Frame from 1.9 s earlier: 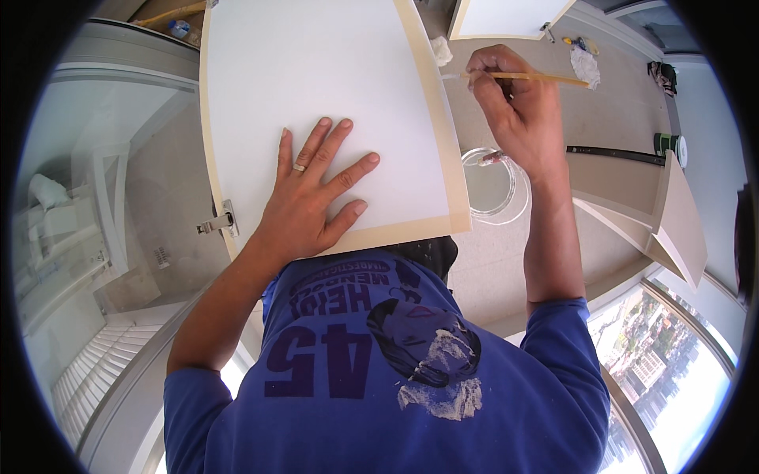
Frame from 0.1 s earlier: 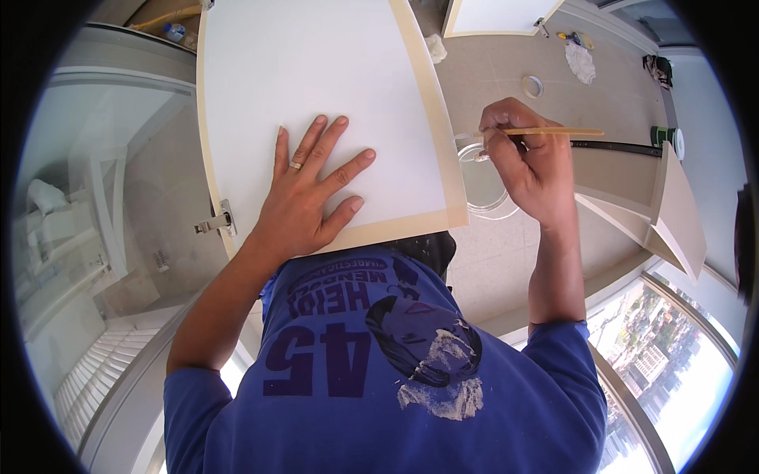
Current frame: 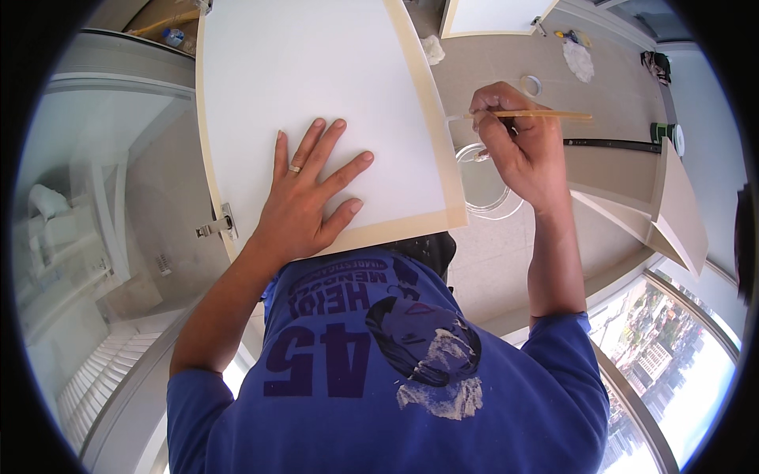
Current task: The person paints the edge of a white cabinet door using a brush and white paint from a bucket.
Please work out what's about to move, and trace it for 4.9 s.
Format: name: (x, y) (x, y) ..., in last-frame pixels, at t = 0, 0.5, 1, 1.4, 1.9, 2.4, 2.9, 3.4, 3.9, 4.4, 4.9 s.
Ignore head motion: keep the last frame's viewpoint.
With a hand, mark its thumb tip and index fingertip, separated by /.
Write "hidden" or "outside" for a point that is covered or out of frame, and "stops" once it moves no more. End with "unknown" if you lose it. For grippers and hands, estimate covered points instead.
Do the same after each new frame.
thin wooden-handled paintbrush: (521, 114) (527, 156) (512, 181) hidden hidden hidden (491, 227) (494, 220) (521, 219) (544, 190) (528, 161)
left hand: (354, 199)/(365, 158) (348, 197)/(357, 157) (336, 195)/(346, 153) (337, 192)/(347, 150) unknown
right hand: (487, 118)/(479, 112) (498, 157)/(489, 153) (502, 181)/(500, 180) (473, 164)/(468, 170) (468, 160)/(466, 162) (473, 159)/(468, 163) (487, 216)/(485, 210) (485, 210)/(482, 209) (507, 209)/(502, 210) (520, 187)/(517, 180) (492, 167)/(488, 160)

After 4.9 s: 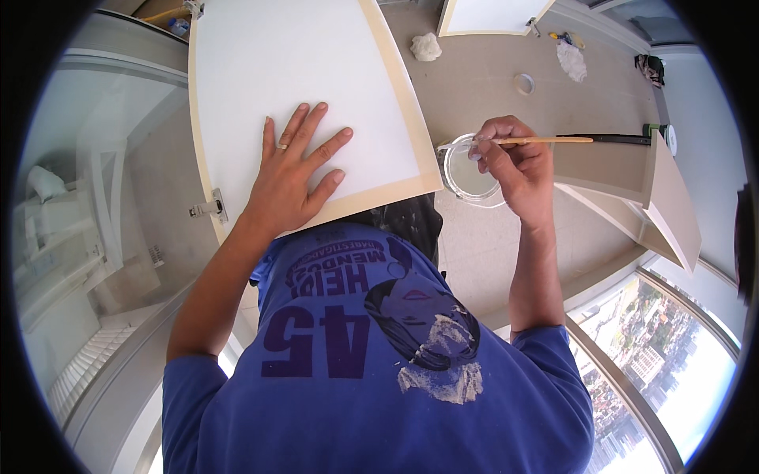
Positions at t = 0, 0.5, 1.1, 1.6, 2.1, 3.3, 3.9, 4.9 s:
thin wooden-handled paintbrush: (517, 141) (512, 185) (500, 199) (512, 156) (510, 153) (502, 140) (502, 153) (497, 139)
right hand: (482, 147)/(478, 140) (495, 179)/(494, 178) (493, 197)/(493, 196) (487, 159)/(482, 154) (475, 161)/(473, 160) (463, 146)/(461, 140) (467, 162)/(463, 154) (460, 149)/(456, 141)

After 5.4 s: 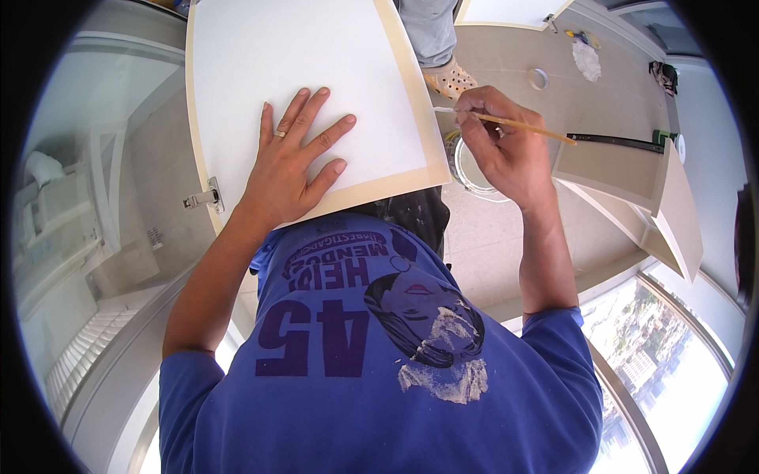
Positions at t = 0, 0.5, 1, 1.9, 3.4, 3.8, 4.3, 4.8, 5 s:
thin wooden-handled paintbrush: (506, 122) (498, 126) (497, 119) (500, 117) (431, 140) (241, 183) (230, 167) (246, 159) (248, 163)
right hand: (465, 120)/(462, 111) (460, 125)/(457, 115) (461, 121)/(458, 112) (463, 118)/(460, 109) (392, 134)/(398, 118) (261, 145)/(264, 132) (519, 235)/(532, 231) (466, 333)/(473, 336) (468, 333)/(475, 338)

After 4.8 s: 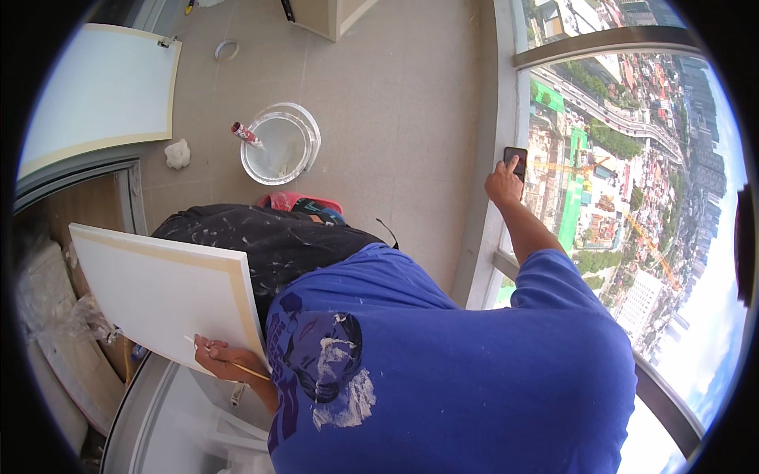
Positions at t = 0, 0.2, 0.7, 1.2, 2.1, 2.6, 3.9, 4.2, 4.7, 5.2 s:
thin wooden-handled paintbrush: (229, 361) (230, 362) (227, 361) (227, 355) (224, 367) (171, 218) hidden hidden (305, 115) (328, 125)
left hand: (204, 351)/(198, 335) (205, 351)/(199, 335) (204, 349)/(197, 334) (208, 344)/(194, 335) (212, 368)/(186, 362) (233, 328)/(188, 346) (229, 318)/(187, 336) stops
right hand: (493, 174)/(502, 166) (495, 172)/(505, 165) (498, 172)/(510, 167) (349, 108)/(345, 89) (222, 359)/(205, 361) (150, 241)/(141, 236) (293, 122)/(297, 125) (290, 127)/(295, 128) (299, 128)/(302, 124) (322, 134)/(319, 131)

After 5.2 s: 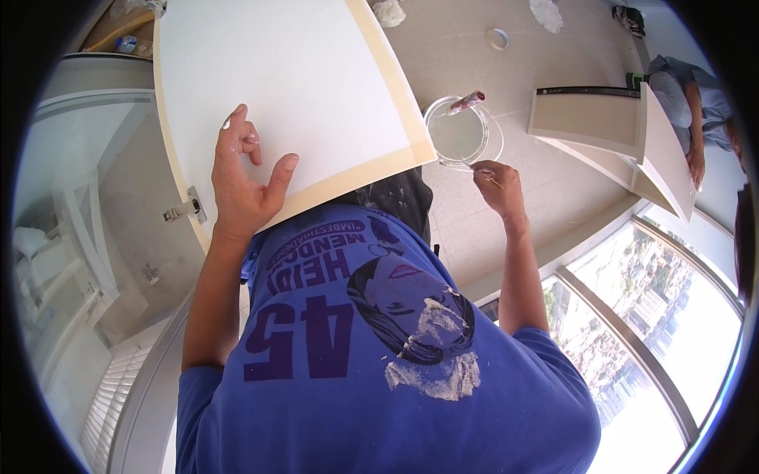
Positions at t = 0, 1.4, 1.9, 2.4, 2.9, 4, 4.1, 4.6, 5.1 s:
thin wooden-handled paintbrush: (486, 173) (479, 166) (485, 162) (516, 157) (528, 150) (516, 139) (516, 141) (513, 136) (513, 130)
left hand: (289, 156)/(243, 105) (280, 157)/(239, 111) (281, 157)/(241, 113) (292, 149)/(254, 105) stops
right hand: (479, 171)/(475, 165) (479, 163)/(475, 157) (475, 159)/(473, 156) (517, 153)/(509, 147) (500, 149)/(496, 140) (477, 137)/(470, 131) (479, 141)/(471, 134) (476, 137)/(469, 133) (473, 132)/(467, 126)

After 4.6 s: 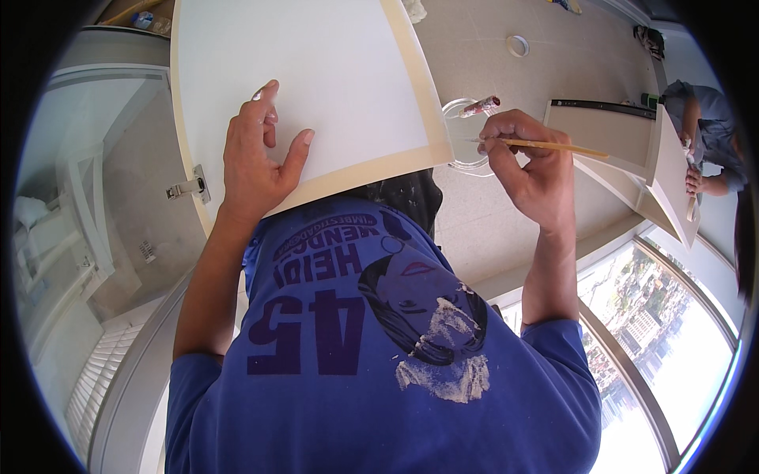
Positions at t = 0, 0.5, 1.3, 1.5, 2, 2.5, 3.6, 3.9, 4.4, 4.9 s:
thin wooden-handled paintbrush: (529, 143) (529, 137) (532, 156) (532, 147) (534, 156) (531, 149) (528, 121) (528, 134) (528, 125) (529, 172)
right hand: (492, 140)/(485, 136) (490, 135)/(484, 129) (495, 156)/(490, 151) (494, 148)/(489, 143) (496, 162)/(490, 156) (495, 151)/(486, 146) (486, 119)/(480, 113) (487, 131)/(482, 127) (485, 123)/(480, 120) (496, 171)/(489, 169)

